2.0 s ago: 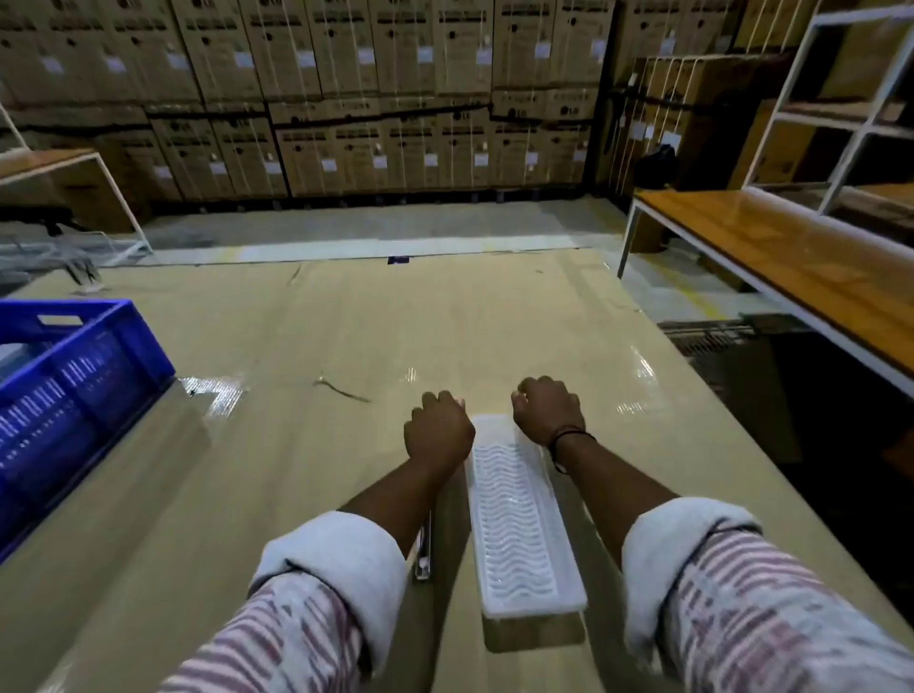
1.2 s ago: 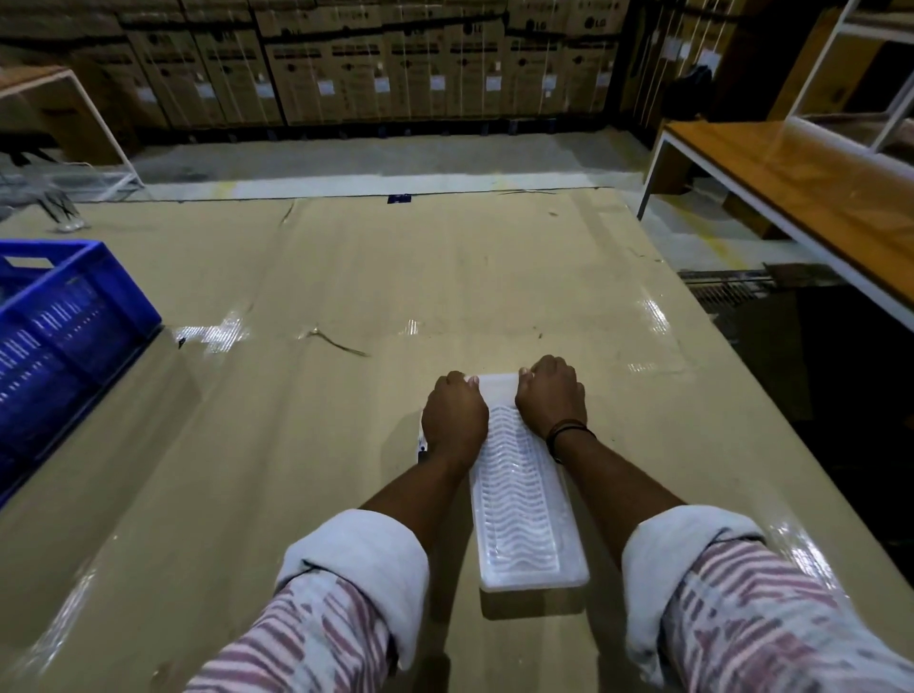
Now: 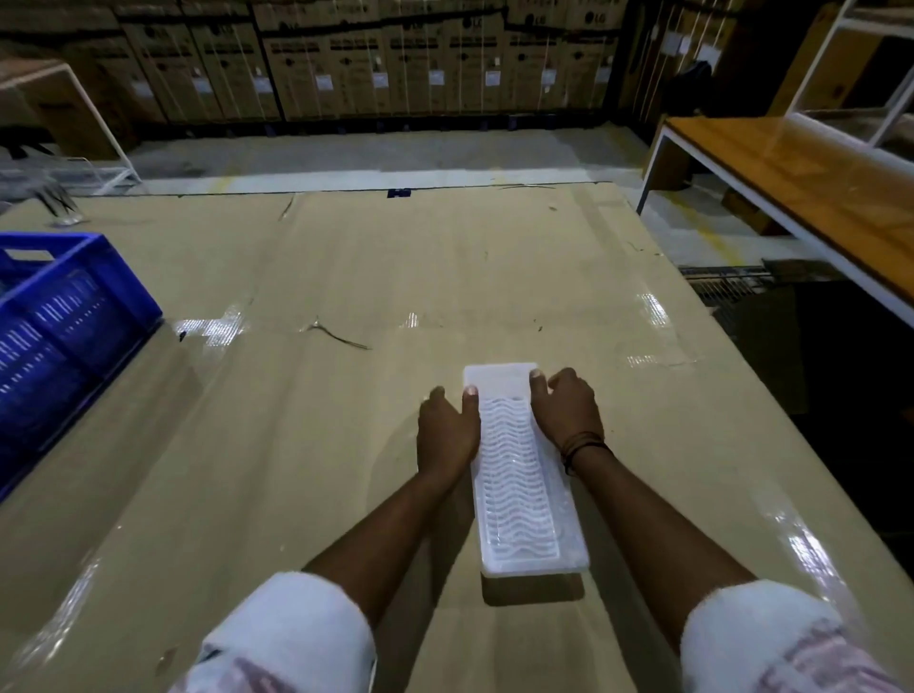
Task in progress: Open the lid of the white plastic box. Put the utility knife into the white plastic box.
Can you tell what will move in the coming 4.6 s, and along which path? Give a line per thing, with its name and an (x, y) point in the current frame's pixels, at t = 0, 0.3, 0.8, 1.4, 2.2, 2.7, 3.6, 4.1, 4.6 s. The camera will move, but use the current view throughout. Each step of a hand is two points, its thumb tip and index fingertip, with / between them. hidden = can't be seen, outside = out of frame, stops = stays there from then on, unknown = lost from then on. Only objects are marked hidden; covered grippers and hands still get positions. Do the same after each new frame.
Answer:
translucent plastic box lid: (517, 462) (517, 463) (517, 457) (515, 462) (515, 457) (513, 453) (600, 464) (593, 467) (614, 469)
left hand: (469, 386)/(441, 387) (492, 432)/(482, 427) (496, 430)/(489, 422) (517, 504)/(485, 463) (464, 482)/(484, 466) (448, 471)/(479, 465) (443, 468)/(477, 471) (422, 484)/(426, 491) (437, 482)/(410, 488)
right hand: (537, 371)/(550, 389) (536, 417)/(553, 433) (539, 412)/(557, 426) (531, 464)/(562, 476) (464, 480)/(559, 443) (461, 479)/(548, 443) (621, 471)/(628, 469) (605, 455)/(613, 434) (512, 454)/(514, 436)

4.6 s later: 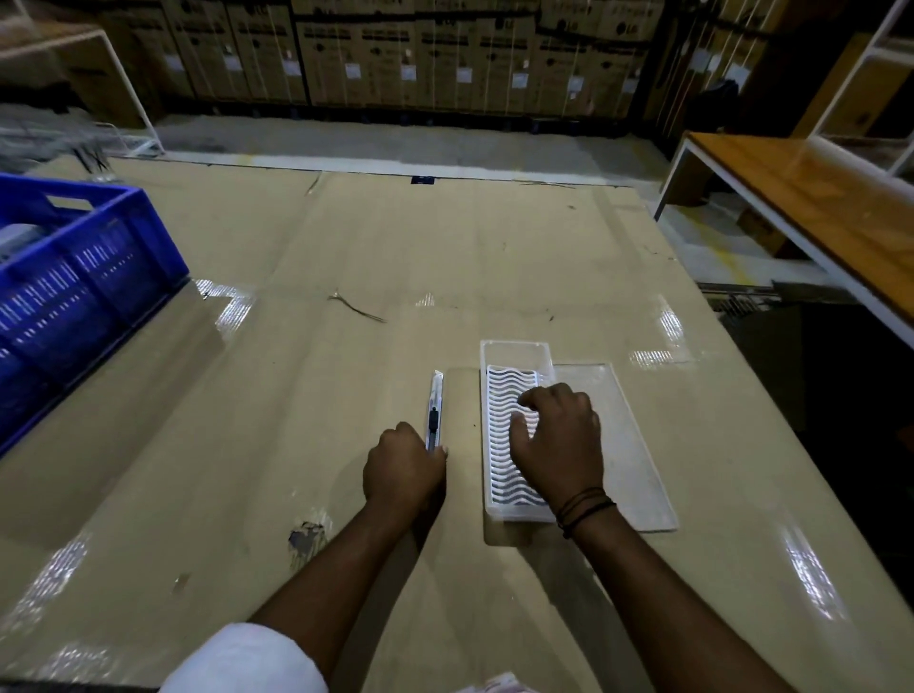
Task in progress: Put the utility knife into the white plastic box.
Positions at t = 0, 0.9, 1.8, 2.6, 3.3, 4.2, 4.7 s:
silver utility knife: (433, 427) (437, 414) (498, 358) (510, 342) (510, 345) stops
left hand: (444, 446)/(417, 450) (438, 423)/(437, 431) (511, 442)/(484, 352) (527, 427)/(501, 329) (520, 419)/(498, 321) (521, 425)/(496, 328) (521, 428)/(499, 332)
right hand: (520, 421)/(522, 406) (470, 414)/(469, 406) (498, 334)/(491, 358) (509, 340)/(499, 323) (509, 364)/(502, 332) (510, 379)/(503, 338) (511, 379)/(505, 345)

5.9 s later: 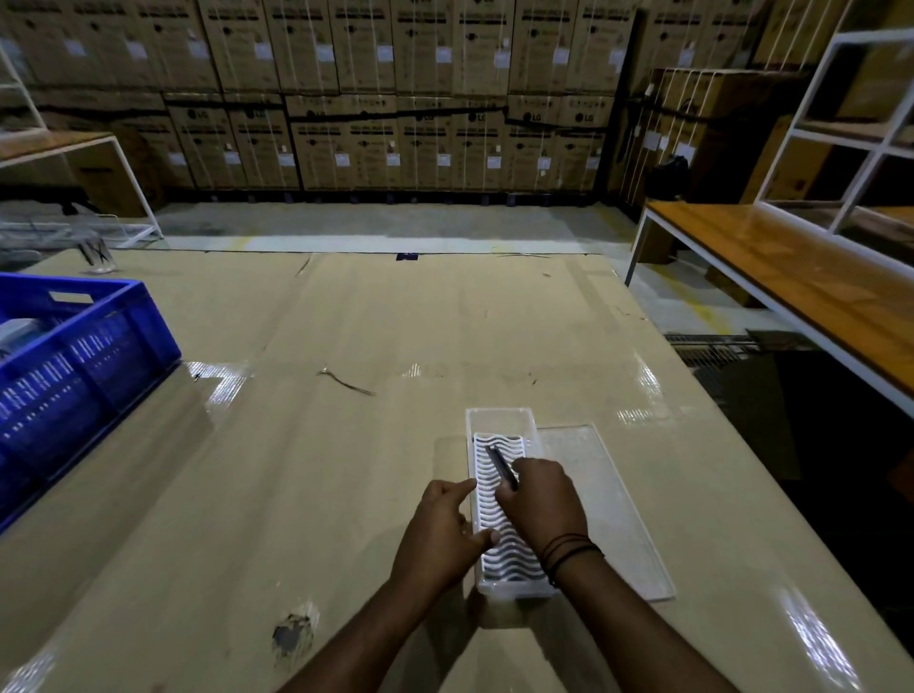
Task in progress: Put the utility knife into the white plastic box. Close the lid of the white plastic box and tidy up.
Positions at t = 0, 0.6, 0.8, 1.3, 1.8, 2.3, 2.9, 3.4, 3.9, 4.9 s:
translucent plastic box lid: (603, 507) (603, 507) (603, 507) (603, 507) (593, 506) (586, 497) (531, 457) (515, 491) stops
silver utility knife: (510, 479) (503, 486) (501, 486) (504, 498) stops
left hand: (504, 530)/(479, 468) (499, 535)/(480, 470) (493, 530)/(478, 469) (493, 524)/(479, 471) (486, 531)/(476, 472) (484, 532)/(472, 476) (487, 535)/(476, 477) (463, 541)/(471, 490) (479, 532)/(476, 514) (485, 559)/(487, 559)
right hand: (507, 480)/(511, 488) (502, 508)/(502, 486) (504, 504)/(501, 490) (570, 464)/(571, 455) (566, 518)/(625, 501) (606, 476)/(600, 478) (520, 461)/(529, 452) (470, 497)/(478, 488) (546, 504)/(559, 484) (554, 538)/(569, 558)

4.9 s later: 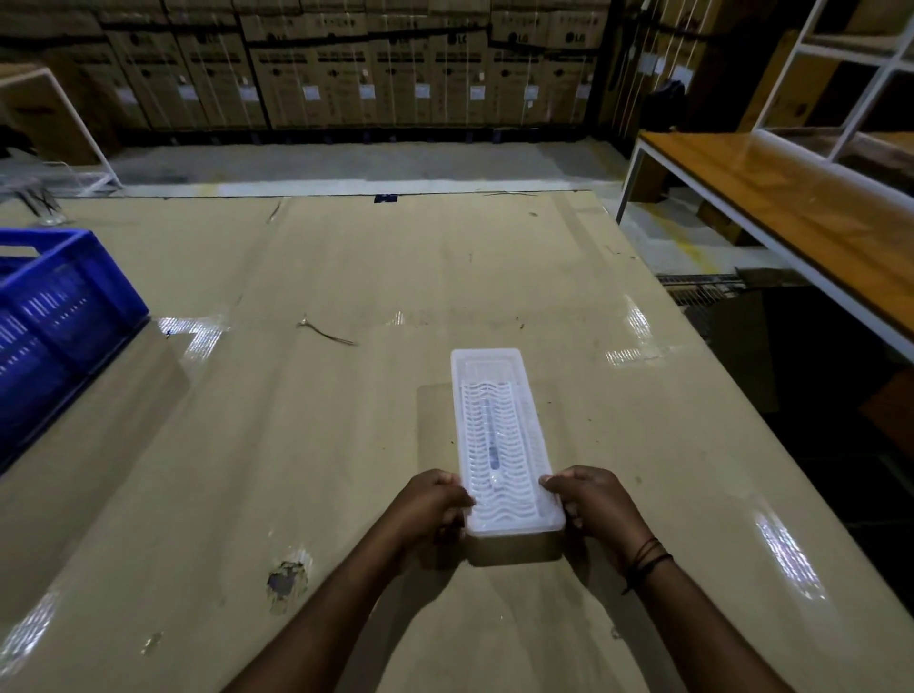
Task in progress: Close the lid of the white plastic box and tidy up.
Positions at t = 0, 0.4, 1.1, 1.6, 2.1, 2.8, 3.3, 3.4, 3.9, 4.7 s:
left hand: (474, 502)/(476, 502) (460, 432)/(468, 447) (459, 374)/(465, 386) (459, 357)/(458, 368) (458, 362)/(458, 374) (459, 434)/(460, 447) (460, 440)/(468, 456) (460, 438)/(467, 456) (460, 484)/(464, 522) (463, 482)/(467, 517)
right hand: (543, 479)/(557, 497) (533, 418)/(543, 436) (516, 359)/(521, 385) (517, 348)/(523, 371) (518, 350)/(521, 371) (533, 409)/(528, 424) (537, 419)/(531, 433) (537, 418)/(531, 431) (545, 473)/(540, 482) (538, 469)/(539, 479)

